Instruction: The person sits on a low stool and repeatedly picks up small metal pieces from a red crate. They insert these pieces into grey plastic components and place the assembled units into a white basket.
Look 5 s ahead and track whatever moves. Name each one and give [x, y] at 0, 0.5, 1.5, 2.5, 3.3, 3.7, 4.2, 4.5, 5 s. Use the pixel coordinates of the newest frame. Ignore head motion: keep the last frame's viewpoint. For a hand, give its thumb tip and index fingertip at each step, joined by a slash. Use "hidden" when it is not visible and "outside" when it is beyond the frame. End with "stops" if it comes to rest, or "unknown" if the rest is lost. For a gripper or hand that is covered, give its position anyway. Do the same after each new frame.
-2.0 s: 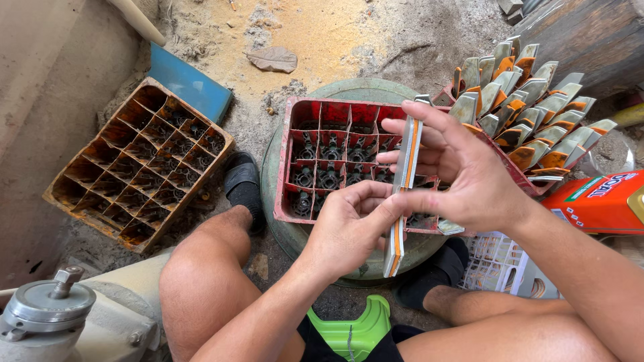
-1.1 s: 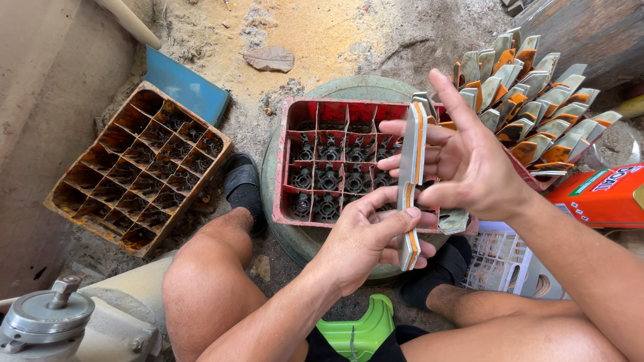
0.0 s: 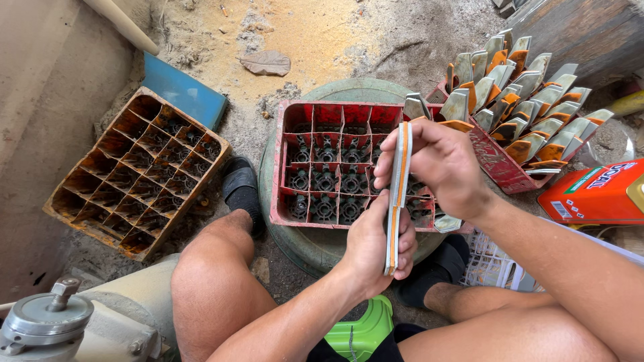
grey and orange plate stack: [397, 196] [418, 204] [432, 183] [602, 306] [574, 303] [570, 298] [565, 297] stops
left hand: [385, 185]/[401, 224] [404, 196]/[422, 239] [404, 171]/[432, 203] [375, 227]/[373, 238] [397, 231]/[385, 240] [396, 227]/[385, 235] [403, 238]/[386, 241] [374, 243]/[354, 231] [354, 229]/[336, 213]
right hand: [409, 154]/[391, 147] [400, 96]/[414, 157] [427, 203]/[430, 182] [600, 310]/[618, 305] [569, 304]/[590, 301] [567, 302]/[589, 294] [552, 290]/[563, 287] unknown

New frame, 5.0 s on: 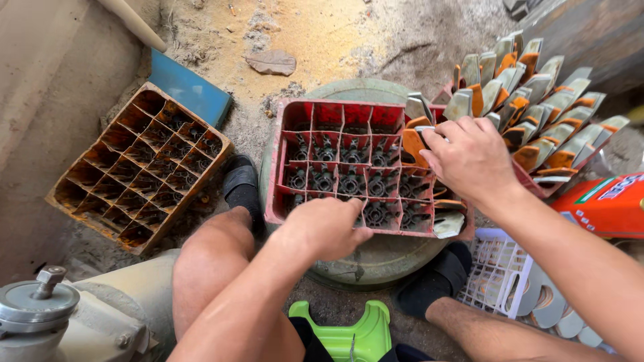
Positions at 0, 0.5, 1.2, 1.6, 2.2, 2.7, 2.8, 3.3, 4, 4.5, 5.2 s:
orange notched plate: [414, 146] [414, 146] [417, 150] [417, 153] [416, 148] [423, 118] [430, 98] [436, 156] [433, 154] [427, 154] [451, 106]
left hand: [367, 230]/[350, 213] [363, 237]/[345, 220] [367, 241]/[351, 219] [370, 238]/[354, 218] [376, 209]/[357, 202] [393, 166]/[391, 160] [403, 160]/[404, 151] [405, 194]/[382, 190] [380, 199]/[354, 194] [361, 203]/[336, 200] [362, 172]/[345, 178]
right hand: [426, 154]/[429, 134] [413, 156]/[420, 134] [433, 143]/[410, 129] [417, 150]/[411, 139] [418, 143]/[410, 130] [418, 96]/[443, 46] [410, 117]/[439, 53] [447, 155]/[441, 134] [430, 157]/[435, 135] [430, 153]/[435, 139] [456, 106]/[448, 79]

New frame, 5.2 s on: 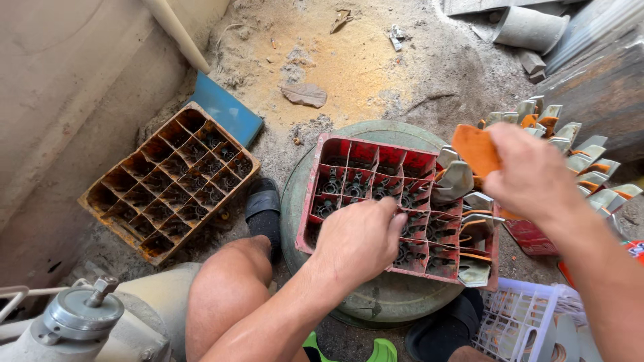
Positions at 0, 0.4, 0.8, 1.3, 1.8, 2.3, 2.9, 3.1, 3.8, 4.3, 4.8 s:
orange notched plate: [485, 163] [498, 190] [460, 178] [440, 172] [550, 154] [599, 173] [457, 222] [455, 199] [455, 222] [452, 218] [438, 223]
grey notched plate: [455, 181] [458, 186] [457, 171] [456, 151] [444, 209] [417, 186] [422, 194] [417, 190] [430, 215] [426, 211] [429, 217]
left hand: [403, 221]/[383, 223] [398, 227]/[379, 226] [398, 236]/[377, 233] [398, 234]/[376, 234] [429, 238]/[429, 234] [421, 202]/[426, 190] [423, 199]/[427, 189] [424, 197]/[428, 184] [440, 224]/[448, 220] [429, 215]/[432, 209] [429, 221]/[432, 213]
right hand: [497, 167]/[491, 141] [499, 189]/[489, 165] [470, 178]/[463, 158] [446, 172]/[442, 160] [480, 173]/[499, 150] [539, 196]/[563, 88] [466, 219]/[454, 167] [474, 204]/[472, 152] [454, 245]/[449, 159] [454, 225]/[465, 144] [442, 226]/[449, 144]

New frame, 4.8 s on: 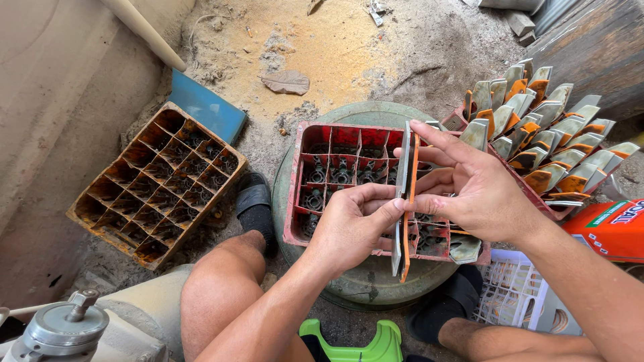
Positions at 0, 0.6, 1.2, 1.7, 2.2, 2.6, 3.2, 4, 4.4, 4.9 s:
orange notched plate: [410, 204] [408, 203] [420, 202] [425, 197] [429, 202] [440, 200] [428, 178] [380, 171] [383, 174] [407, 189]
grey notched plate: [401, 199] [400, 203] [412, 199] [415, 194] [422, 200] [430, 198] [420, 176] [373, 171] [378, 174] [400, 187]
grey notched plate: hidden hidden hidden hidden hidden hidden hidden [439, 162] [475, 154] [424, 188]
left hand: [401, 203]/[406, 195] [402, 211]/[406, 201] [414, 222]/[413, 207] [417, 225]/[418, 212] [420, 228]/[428, 214] [425, 226]/[431, 211] [403, 229]/[396, 227] [387, 183]/[386, 163] [386, 180]/[387, 165] [402, 200]/[405, 179]
right hand: [411, 206]/[413, 124] [412, 206]/[413, 124] [409, 208]/[420, 124] [425, 174]/[407, 141] [418, 209]/[428, 128] [423, 206]/[440, 121] [418, 188]/[438, 116] [448, 161]/[459, 151] [488, 120]/[493, 115] [433, 171]/[425, 130]

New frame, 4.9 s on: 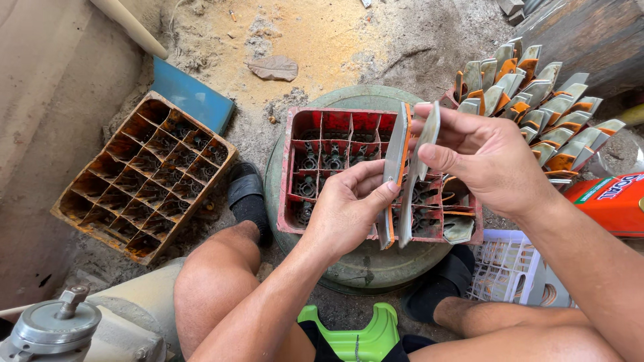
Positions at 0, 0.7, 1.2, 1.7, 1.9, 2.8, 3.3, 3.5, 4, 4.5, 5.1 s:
orange notched plate: [399, 173] [406, 185] [403, 186] [407, 201] [412, 205] [413, 193] [409, 192] [410, 193] [408, 194] [405, 189] [429, 187]
grey notched plate: [392, 171] [398, 182] [397, 184] [402, 201] [407, 205] [407, 190] [404, 189] [404, 191] [402, 192] [400, 189] [423, 186]
grey notched plate: [418, 171] [411, 185] [408, 186] [412, 201] [417, 205] [418, 193] [414, 192] [414, 193] [413, 194] [411, 190] [435, 187]
left hand: [395, 184]/[397, 163] [400, 192]/[401, 172] [401, 194]/[405, 175] [409, 204]/[413, 194] [416, 212]/[422, 205] [413, 206]/[417, 206] [411, 201]/[414, 207] [410, 201]/[414, 206] [409, 202]/[414, 211] [391, 174]/[414, 206] [401, 176]/[419, 217]
right hand: [426, 153]/[417, 111] [413, 164]/[402, 124] [411, 160]/[400, 127] [413, 204]/[411, 117] [417, 205]/[414, 129] [420, 172]/[412, 102] [415, 171]/[413, 101] [412, 172]/[412, 101] [409, 170]/[405, 106] [449, 131]/[420, 102] [485, 78]/[447, 147]

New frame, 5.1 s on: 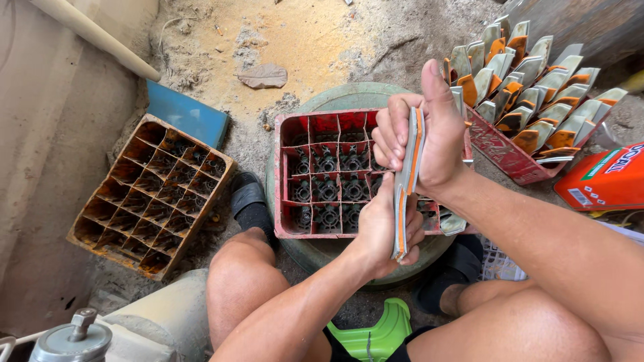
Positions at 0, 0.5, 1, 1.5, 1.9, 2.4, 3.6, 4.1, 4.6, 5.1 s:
orange notched plate: [408, 181] [365, 155] [634, 218] [633, 306] [603, 293] [603, 288] hidden hidden hidden hidden
grey notched plate: [401, 181] [360, 155] [633, 221] [631, 307] [601, 295] [601, 290] hidden hidden hidden hidden
grey notched plate: [413, 181] [370, 151] [642, 210] [641, 305] [611, 293] [609, 287] hidden hidden hidden hidden
orange notched plate: hidden hidden [419, 127] [419, 127] [419, 127] [419, 127] [397, 127] [402, 127] [394, 118] [396, 117]
left hand: [384, 172]/[405, 211] [370, 149]/[394, 198] [413, 228]/[407, 234] [330, 221]/[321, 228] [341, 224]/[327, 228] [351, 230]/[335, 230] [351, 239]/[334, 226] [352, 241]/[335, 228] [361, 242]/[342, 226] [360, 228]/[358, 225]
right hand: [439, 69]/[417, 141] [404, 159]/[403, 148] outside [634, 308]/outside [605, 295]/[628, 284] [604, 291]/[631, 275] [398, 129]/[396, 118] [396, 136]/[391, 122] [399, 124]/[398, 119] [388, 126]/[395, 119]

